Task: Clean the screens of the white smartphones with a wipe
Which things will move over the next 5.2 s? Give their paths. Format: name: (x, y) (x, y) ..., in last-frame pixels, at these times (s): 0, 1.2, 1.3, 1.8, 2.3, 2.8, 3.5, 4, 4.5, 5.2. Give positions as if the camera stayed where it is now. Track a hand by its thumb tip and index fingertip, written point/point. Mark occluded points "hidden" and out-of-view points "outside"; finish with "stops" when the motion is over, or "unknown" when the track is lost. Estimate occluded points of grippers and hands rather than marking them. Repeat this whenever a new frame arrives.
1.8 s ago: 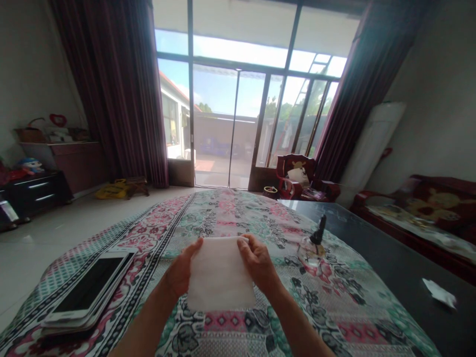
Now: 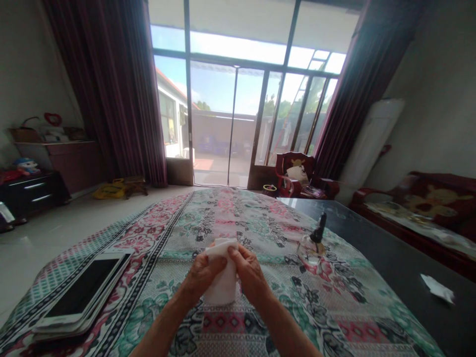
white wipe: (222, 274) (220, 275) (220, 276) (221, 275) (220, 270) (228, 268) (230, 269) (235, 267) (224, 275) (211, 268)
left hand: (229, 258)/(228, 250) (226, 253)/(229, 254) (227, 254)/(229, 258) (227, 252)/(222, 249) (227, 251)/(230, 258) (229, 259)/(233, 263) (231, 267)/(237, 261) (234, 279)/(239, 270) (216, 245)/(224, 250) (202, 248)/(209, 238)
right hand: (230, 247)/(220, 247) (225, 261)/(225, 249) (225, 262)/(225, 257) (229, 254)/(229, 258) (232, 254)/(233, 252) (243, 249)/(245, 254) (240, 248)/(233, 253) (238, 245)/(230, 255) (227, 271)/(221, 272) (266, 255)/(263, 256)

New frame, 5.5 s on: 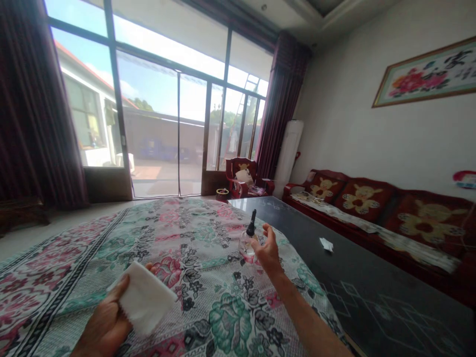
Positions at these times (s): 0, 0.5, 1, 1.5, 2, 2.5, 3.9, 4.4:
white wipe: (145, 298) (145, 298) (150, 310) (148, 316) (147, 312) (135, 307) stops
clear spray bottle with black trigger: (249, 241) (234, 250) (194, 314) (195, 313) (193, 322) outside outside outside
left hand: (136, 279)/(144, 264) (135, 278)/(146, 265) (141, 281)/(160, 275) (136, 288)/(155, 280) (134, 286)/(153, 276) (121, 284)/(141, 272) (113, 282)/(139, 271) (121, 280)/(147, 272)
right hand: (252, 238)/(262, 225) (232, 244)/(230, 239) (189, 307)/(186, 296) (182, 301)/(200, 262) (180, 321)/(178, 286) outside (163, 344)/(150, 335) (143, 353)/(133, 330)

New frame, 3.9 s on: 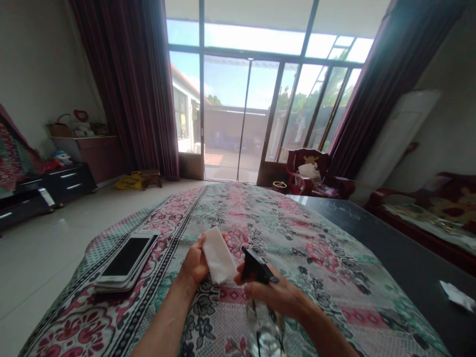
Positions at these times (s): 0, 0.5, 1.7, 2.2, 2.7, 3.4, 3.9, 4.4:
clear spray bottle with black trigger: (263, 309) (254, 305) (334, 243) (333, 242) (342, 247) (350, 256) (355, 256) (356, 254)
left hand: (209, 233)/(222, 232) (213, 234)/(227, 235) (204, 235)/(213, 229) stops
right hand: (248, 290)/(238, 279) (238, 288)/(229, 269) (323, 229)/(326, 218) (318, 242)/(341, 229) (331, 253)/(336, 246) (339, 270)/(341, 254) (341, 270)/(347, 254) (342, 267)/(356, 250)

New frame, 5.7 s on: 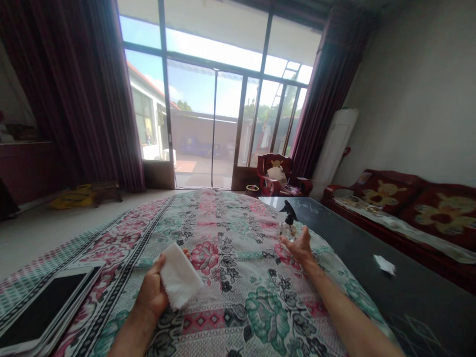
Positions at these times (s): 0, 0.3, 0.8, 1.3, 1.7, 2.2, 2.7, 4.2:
white wipe: (179, 275) (182, 277) (188, 285) (188, 293) (187, 297) (185, 294) (185, 294) (209, 283)
white smartphone: (43, 307) (43, 307) (43, 307) (43, 307) (43, 307) (43, 307) (45, 307) (170, 288)
left hand: (168, 257)/(181, 249) (173, 255)/(187, 250) (182, 257)/(195, 257) (183, 260)/(193, 260) (168, 270)/(166, 258) (63, 319)/(40, 295) (59, 324)/(50, 300) (172, 305)/(166, 279)
right hand: (283, 235)/(299, 225) (256, 254)/(254, 246) (199, 272)/(196, 270) (197, 277)/(195, 272) (200, 278)/(200, 269) (131, 284)/(125, 265) (76, 296)/(79, 269) (218, 278)/(213, 265)

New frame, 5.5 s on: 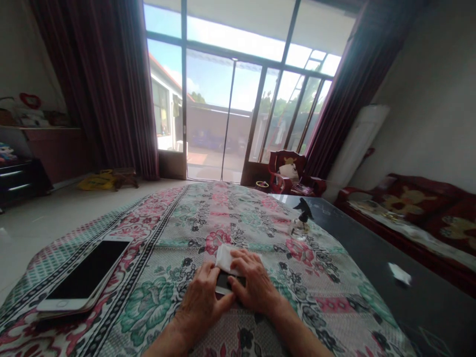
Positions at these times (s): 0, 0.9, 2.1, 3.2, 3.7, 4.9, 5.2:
white wipe: (227, 258) (224, 255) (229, 247) (225, 271) (224, 242) (226, 231) (222, 241)
white smartphone: (227, 279) (229, 277) (232, 270) (230, 260) (230, 261) (229, 249) (226, 256)
left hand: (230, 289)/(225, 277) (233, 292)/(226, 291) (223, 293)/(224, 292) (225, 291)/(219, 289) (228, 274)/(224, 271) (223, 266)/(227, 263) (223, 267)/(224, 269)
right hand: (234, 280)/(231, 271) (229, 265)/(221, 261) (229, 252)/(223, 245) (230, 277)/(219, 270) (225, 248)/(217, 245) (228, 234)/(221, 231) (225, 247)/(216, 246)

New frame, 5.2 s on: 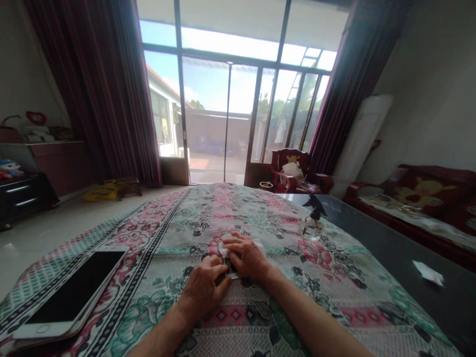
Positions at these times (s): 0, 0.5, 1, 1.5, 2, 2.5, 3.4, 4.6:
white wipe: (225, 246) (227, 239) (223, 242) (234, 252) (238, 239) (233, 247) (238, 243) (238, 236)
left hand: (229, 276)/(230, 279) (229, 278)/(232, 275) (229, 279)/(230, 279) (229, 278)/(231, 278) (224, 277)/(229, 276) (215, 269)/(226, 264) (230, 280)/(223, 265) (233, 280)/(223, 265)
right hand: (230, 253)/(220, 252) (231, 242)/(223, 239) (226, 245)/(218, 247) (241, 254)/(230, 253) (242, 241)/(235, 240) (236, 252)/(231, 251) (238, 244)/(235, 245) (239, 236)/(237, 240)

